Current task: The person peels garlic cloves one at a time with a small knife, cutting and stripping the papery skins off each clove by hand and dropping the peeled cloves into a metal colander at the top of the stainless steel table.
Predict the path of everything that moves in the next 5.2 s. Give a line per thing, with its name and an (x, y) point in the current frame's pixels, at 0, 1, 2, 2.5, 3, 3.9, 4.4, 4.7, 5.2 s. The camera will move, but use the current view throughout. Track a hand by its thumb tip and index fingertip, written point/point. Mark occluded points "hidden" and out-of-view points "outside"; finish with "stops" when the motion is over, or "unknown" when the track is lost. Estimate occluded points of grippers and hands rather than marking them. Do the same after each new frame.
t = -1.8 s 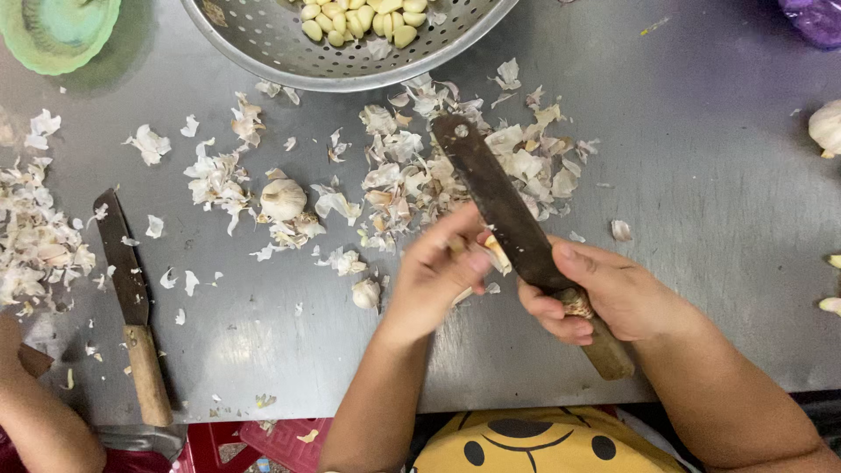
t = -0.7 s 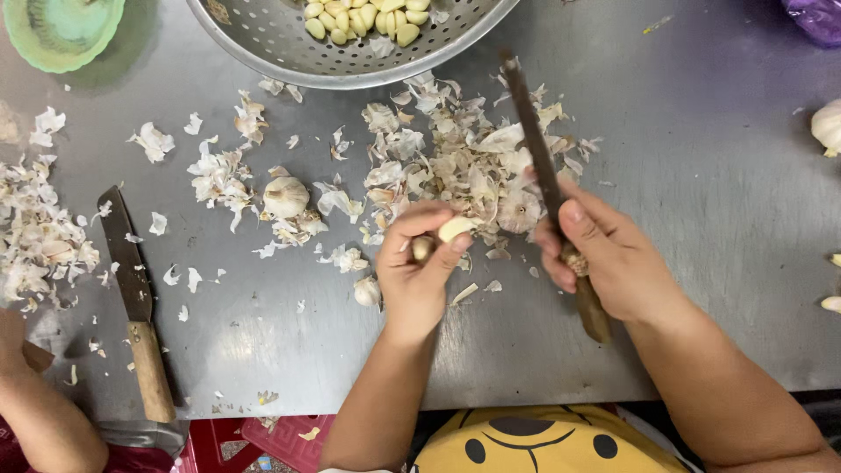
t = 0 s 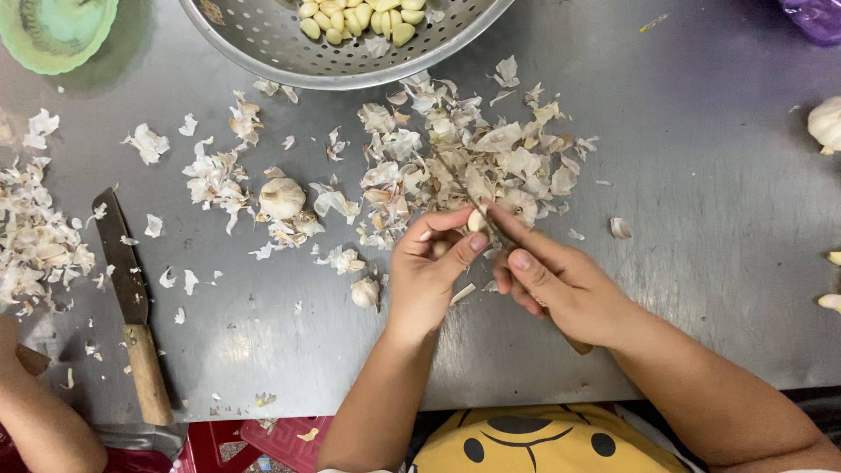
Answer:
dark-bladed knife with hole in tip: (506, 243) (518, 238) (542, 207) (506, 244) (518, 236) (522, 234) (529, 229) (508, 243) (541, 213)
garlic clove: (477, 219) (481, 233) (468, 212) (485, 211) (479, 219) (485, 222) (476, 219) (479, 221) (457, 202)
garlic clove: (440, 247) hidden hidden hidden hidden (450, 247) (445, 247) (443, 248) (459, 244)
left hand: (477, 240)/(469, 216) (464, 236)/(476, 204) (463, 225)/(478, 198) (483, 243)/(483, 200) (478, 232)/(479, 210) (484, 236)/(483, 216) (479, 234)/(473, 213) (487, 236)/(472, 218) (452, 209)/(453, 190)
right hand: (516, 259)/(491, 210) (540, 252)/(502, 219) (552, 221)/(529, 182) (516, 264)/(492, 202) (531, 247)/(498, 208) (541, 241)/(501, 214) (543, 236)/(511, 195) (518, 261)/(493, 213) (552, 214)/(519, 188)

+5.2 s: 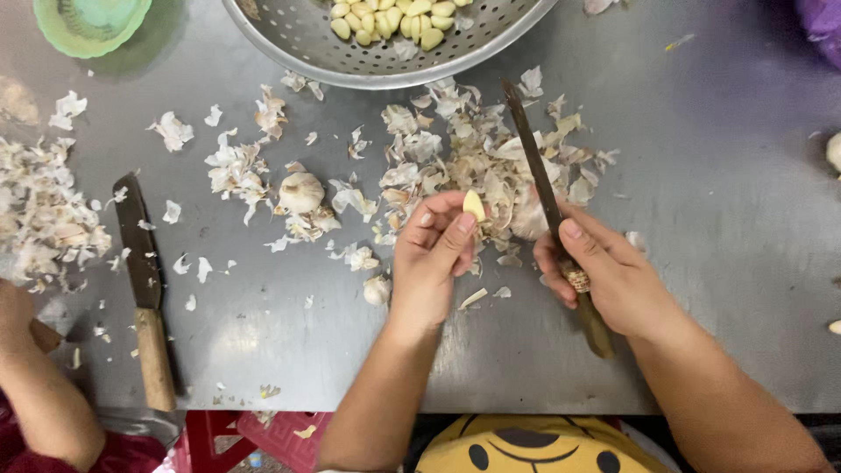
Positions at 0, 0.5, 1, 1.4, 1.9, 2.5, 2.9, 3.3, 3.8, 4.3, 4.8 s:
dark-bladed knife with hole in tip: (556, 223) (571, 209) (530, 240) (529, 250) (537, 245) (521, 266) (588, 248) (523, 268) (540, 239) (524, 248) (548, 239)
garlic clove: (473, 206) (413, 143) hidden hidden hidden hidden hidden hidden hidden hidden hidden
garlic clove: (472, 249) (491, 245) (511, 241) (504, 237) (485, 234) (501, 232) (493, 233) (509, 231) (509, 242) (504, 230) (509, 245)
left hand: (468, 214)/(470, 194) (428, 149)/(413, 95) (514, 257)/(510, 226) (497, 252)/(495, 233) (503, 242)/(494, 207) (493, 248)/(493, 221) (493, 246)/(488, 218) (501, 253)/(494, 223) (507, 256)/(498, 238) (503, 247)/(492, 226) (500, 258)/(498, 234)
right hand: (567, 224)/(534, 197) (586, 212)/(551, 182) (557, 280)/(524, 217) (553, 280)/(516, 229) (552, 261)/(522, 219) (532, 286)/(518, 224) (571, 260)/(557, 194) (525, 287)/(525, 216) (558, 255)/(525, 217) (542, 274)/(520, 219) (582, 251)/(529, 269)

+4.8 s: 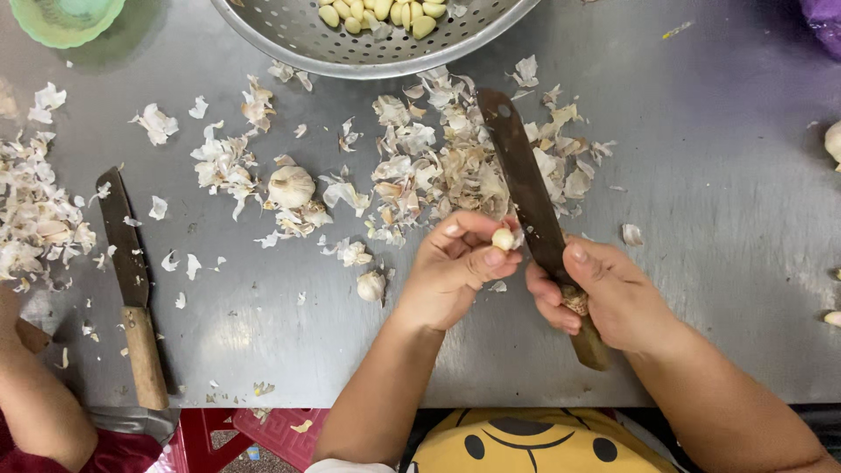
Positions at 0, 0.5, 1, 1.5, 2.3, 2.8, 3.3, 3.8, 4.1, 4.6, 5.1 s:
dark-bladed knife with hole in tip: (543, 233) (538, 236) (533, 240) (550, 223) (570, 210) (573, 230) (516, 257) (538, 234) (526, 244) (552, 223) (573, 200)
garlic clove: (503, 239) (489, 219) (502, 235) (479, 218) (492, 236) (499, 237) (499, 226) (482, 226) (488, 216) (489, 222) (394, 41)
left hand: (495, 252)/(493, 228) (483, 235)/(478, 204) (495, 247)/(494, 222) (469, 224)/(471, 211) (476, 237)/(494, 212) (481, 239)/(498, 214) (488, 254)/(479, 212) (479, 243)/(464, 196) (481, 234)/(479, 208) (481, 236)/(485, 208) (412, 144)/(329, 66)
right hand: (577, 244)/(524, 264) (565, 264)/(572, 170) (557, 259)/(519, 218) (559, 238)/(535, 194) (583, 233)/(553, 181) (578, 241)/(548, 186) (524, 278)/(508, 212) (554, 241)/(515, 212) (545, 269)/(526, 198) (569, 242)/(536, 195) (586, 204)/(574, 150)

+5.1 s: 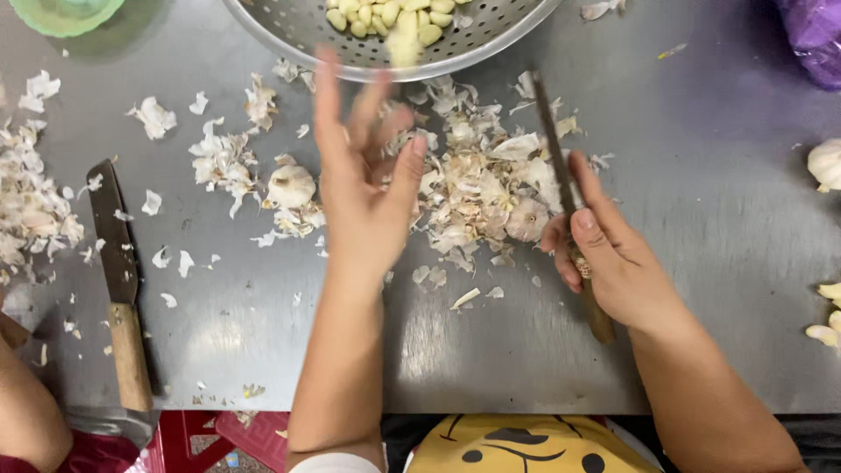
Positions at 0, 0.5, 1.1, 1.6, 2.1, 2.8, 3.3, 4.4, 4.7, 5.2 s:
dark-bladed knife with hole in tip: (569, 210) (594, 187) (601, 191) (524, 274) (512, 285) (492, 289) (491, 297) (588, 197) (552, 229) (516, 272)
small garlic bulb: (373, 289) (378, 290) (536, 235) (503, 235) (506, 247) (502, 261) (502, 276) (510, 260) (486, 239) (498, 237)
left hand: (416, 148)/(337, 68) (388, 294)/(385, 273) (532, 263)/(533, 210) (496, 261)/(489, 217) (501, 277)/(491, 229) (492, 253)/(503, 258) (497, 280)/(497, 259) (494, 276)/(504, 242) (487, 259)/(498, 211) (492, 265)/(485, 222)
right hand: (582, 214)/(571, 161) (606, 201)/(577, 162) (538, 254)/(542, 215) (535, 301)/(530, 217) (524, 310)/(524, 234) (511, 317)/(513, 260) (514, 324)/(517, 272) (617, 219)/(567, 190) (567, 243)/(585, 167) (538, 299)/(513, 221)

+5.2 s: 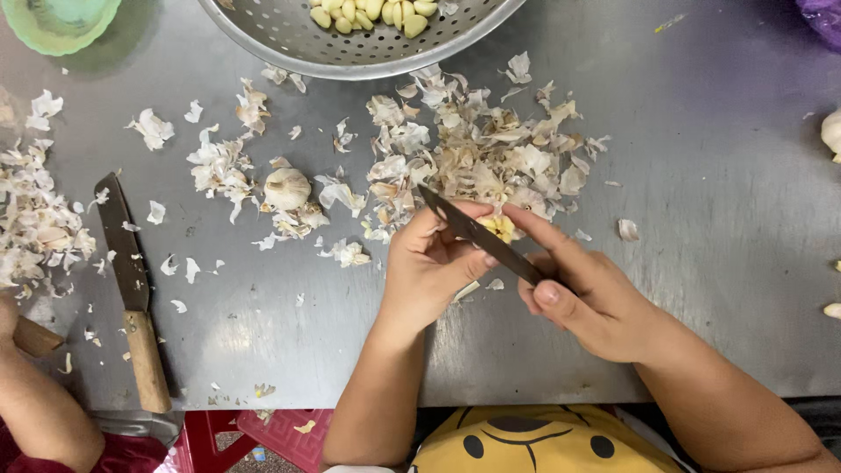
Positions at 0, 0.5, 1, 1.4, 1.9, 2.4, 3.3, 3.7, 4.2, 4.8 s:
dark-bladed knife with hole in tip: (515, 263) (535, 261) (537, 236) (512, 251) (603, 181) (547, 249) (525, 239) (545, 247) (533, 234) (512, 242)
small garlic bulb: (495, 229) (490, 239) (456, 245) (453, 252) hidden hidden (462, 253) (441, 246) (444, 257) (446, 250)
small thin garlic clove: hidden hidden (501, 228) (496, 228) (499, 226) (503, 222) (497, 225) (484, 215) (492, 229) (491, 226)
left hand: (492, 256)/(483, 214) (495, 257)/(491, 223) (499, 240)/(498, 219) (490, 240)/(487, 225) (497, 275)/(510, 258) (496, 238)/(495, 209) (507, 247)/(486, 199) (484, 230)/(478, 206) (492, 236)/(489, 219) (488, 241)/(479, 229)
right hand: (538, 289)/(511, 210) (558, 277)/(515, 220) (565, 249)/(511, 257) (534, 270)/(500, 218) (629, 199)/(575, 158) (557, 257)/(522, 213) (557, 256)/(511, 225) (559, 257)/(541, 185) (552, 247)/(511, 209) (537, 269)/(505, 220)

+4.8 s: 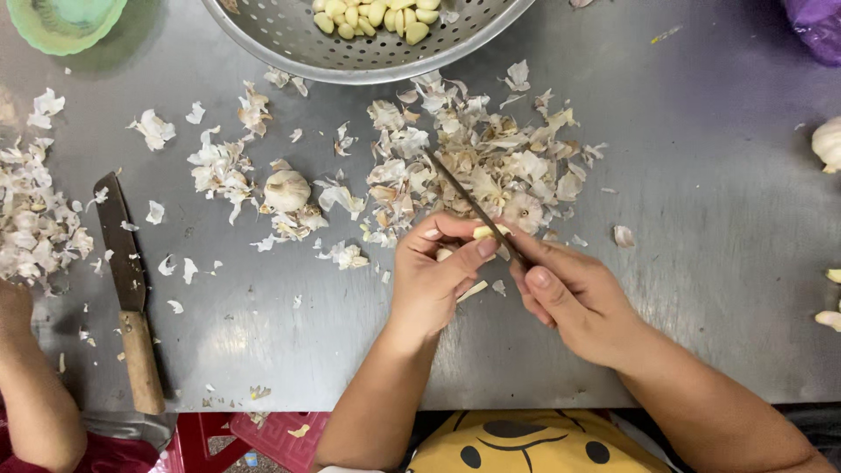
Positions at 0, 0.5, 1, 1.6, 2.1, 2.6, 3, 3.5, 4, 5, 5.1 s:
dark-bladed knife with hole in tip: (510, 247) (540, 241) (522, 235) (525, 245) (517, 256) (545, 225) (516, 249) (550, 220) (513, 249) (582, 188) (577, 188)
small thin garlic clove: (489, 231) (498, 243) (478, 225) (495, 240) (490, 233) (480, 237) (493, 235) (470, 220) (493, 222) (473, 235) (476, 226)
left hand: (486, 246)/(477, 234) (496, 252)/(492, 237) (474, 239)/(478, 225) (497, 251)/(486, 234) (489, 240)/(477, 232) (485, 248)/(468, 231) (483, 238)/(483, 226) (470, 235)/(466, 218) (490, 240)/(483, 217) (485, 244)/(472, 229) (484, 232)/(482, 219)
right hand: (534, 273)/(503, 225) (573, 252)/(521, 279) (537, 269)/(517, 212) (556, 261)/(506, 230) (543, 274)/(505, 230) (570, 239)/(529, 204) (538, 274)/(504, 223) (567, 243)/(544, 191) (533, 270)/(502, 221) (609, 191)/(560, 199) (600, 195)/(557, 161)

